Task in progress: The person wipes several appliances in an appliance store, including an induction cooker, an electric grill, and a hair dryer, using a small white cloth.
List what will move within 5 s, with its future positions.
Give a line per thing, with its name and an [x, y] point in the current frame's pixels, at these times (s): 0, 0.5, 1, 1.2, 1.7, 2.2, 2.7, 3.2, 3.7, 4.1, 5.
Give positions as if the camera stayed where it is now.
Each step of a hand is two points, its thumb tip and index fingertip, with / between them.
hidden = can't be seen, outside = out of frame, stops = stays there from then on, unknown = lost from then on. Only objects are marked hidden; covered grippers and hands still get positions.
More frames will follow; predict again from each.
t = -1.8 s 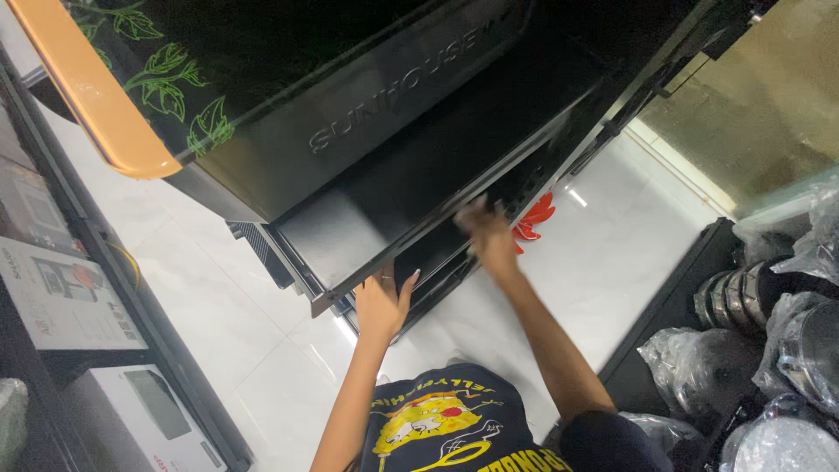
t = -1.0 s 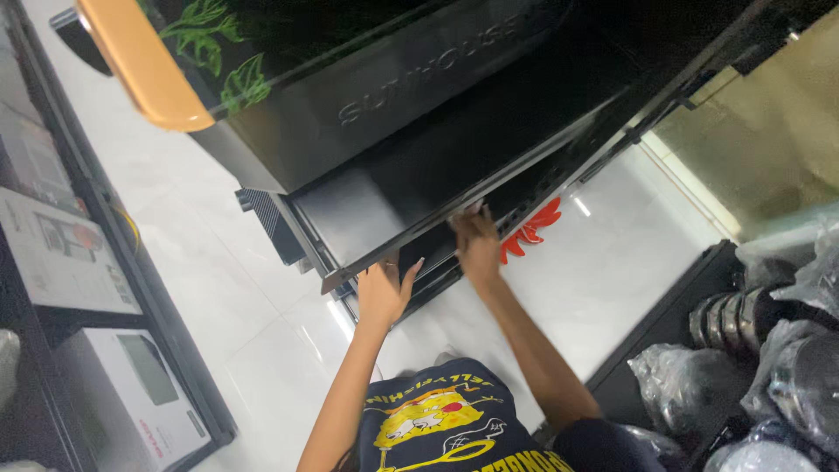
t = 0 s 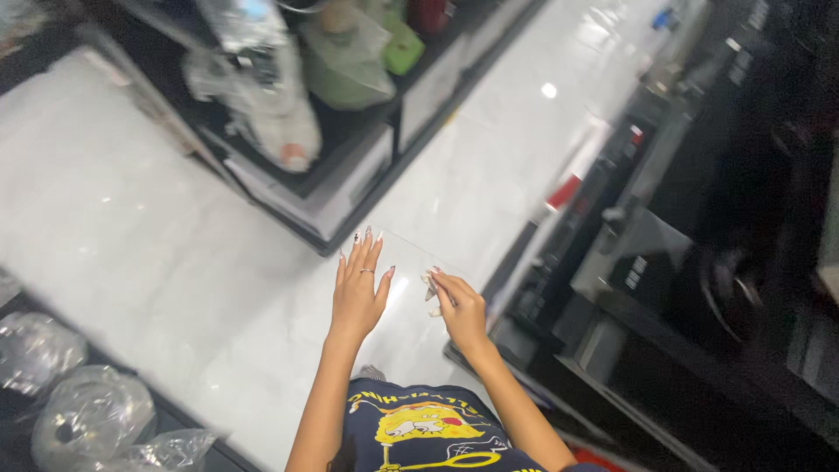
small white cloth: [430, 288] [229, 277] [69, 282] [23, 238] [91, 90] [291, 77] [451, 66] outside outside outside outside
left hand: [391, 272]/[379, 237] [192, 280]/[159, 255] [36, 298]/outside outside [81, 92]/[60, 56] [262, 62]/[266, 25] [423, 44]/[430, 15] outside outside outside outside
right hand: [437, 286]/[434, 273] [236, 273]/[225, 263] [77, 277]/[61, 276] [32, 230]/[13, 227] [108, 98]/[98, 83] [298, 88]/[299, 72] [456, 73]/[459, 58] [473, 3]/outside outside outside outside

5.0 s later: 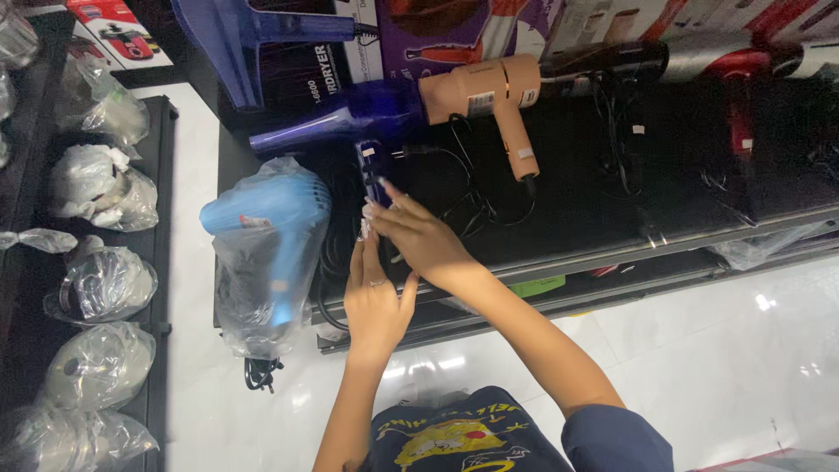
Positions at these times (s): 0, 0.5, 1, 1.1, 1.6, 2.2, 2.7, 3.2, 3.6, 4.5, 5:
small white cloth: [371, 215] [402, 214] [466, 252] [458, 251] [515, 263] [537, 252] [578, 247] [600, 252] [610, 238] stops
peach hair dryer: [488, 90] [488, 90] [488, 90] [488, 90] [488, 90] [488, 90] [488, 90] [488, 90] [498, 94] [498, 114] [504, 121]
left hand: [416, 274]/[368, 230] [411, 272]/[369, 228] [413, 264]/[386, 230] [413, 263]/[386, 229] [416, 261]/[389, 226] [416, 261]/[391, 227] [501, 267]/[475, 233] [555, 189]/[517, 168] [562, 162]/[506, 144] [542, 190]/[512, 168] [533, 176]/[508, 159]
right hand: [391, 233]/[368, 214] [408, 246]/[401, 209] [470, 281]/[455, 247] [463, 276]/[456, 239] [497, 296]/[508, 263] [535, 274]/[539, 252] [567, 267]/[573, 244] [609, 276]/[598, 237] [608, 254]/[608, 233] [611, 262]/[607, 242] [608, 259]/[603, 243]

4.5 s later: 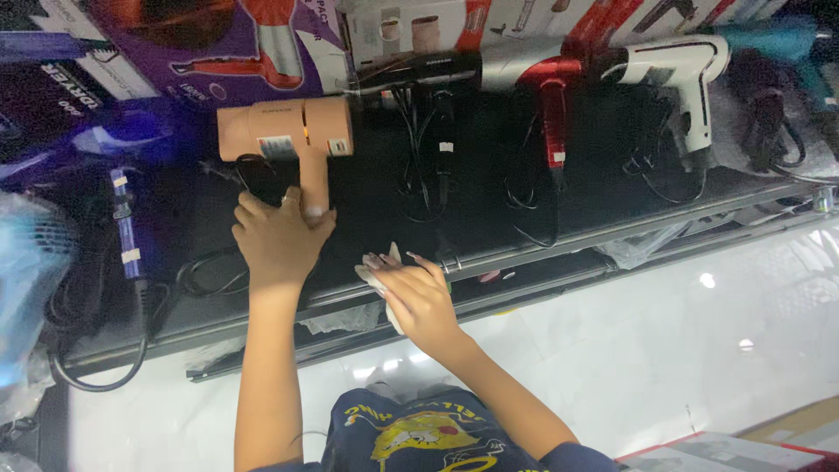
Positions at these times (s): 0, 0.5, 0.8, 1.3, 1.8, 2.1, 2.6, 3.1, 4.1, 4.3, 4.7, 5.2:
small white cloth: [380, 275] [381, 276] [374, 276] [297, 246] [339, 210] [316, 231] [362, 184] [351, 214] [349, 197] [319, 221] stops
peach hair dryer: [291, 132] [299, 139] [305, 151] [352, 181] [356, 184] [366, 195] [355, 190] [364, 187] [358, 178] [370, 184] stops
left hand: [333, 216]/[294, 194] [317, 202]/[283, 185] [306, 217]/[278, 217] [325, 265]/[308, 257] [347, 269]/[316, 248] [340, 266]/[312, 242] [349, 263]/[315, 246] [351, 262]/[315, 243] [341, 263]/[308, 239] [329, 261]/[305, 227] stops
right hand: [388, 294]/[376, 275] [384, 292]/[373, 276] [383, 288]/[373, 273] [328, 274]/[314, 253] [363, 226]/[350, 204] [353, 280]/[324, 238] [385, 214]/[366, 199] [381, 243]/[357, 219] [355, 220]/[345, 204] [332, 244]/[318, 224] stops

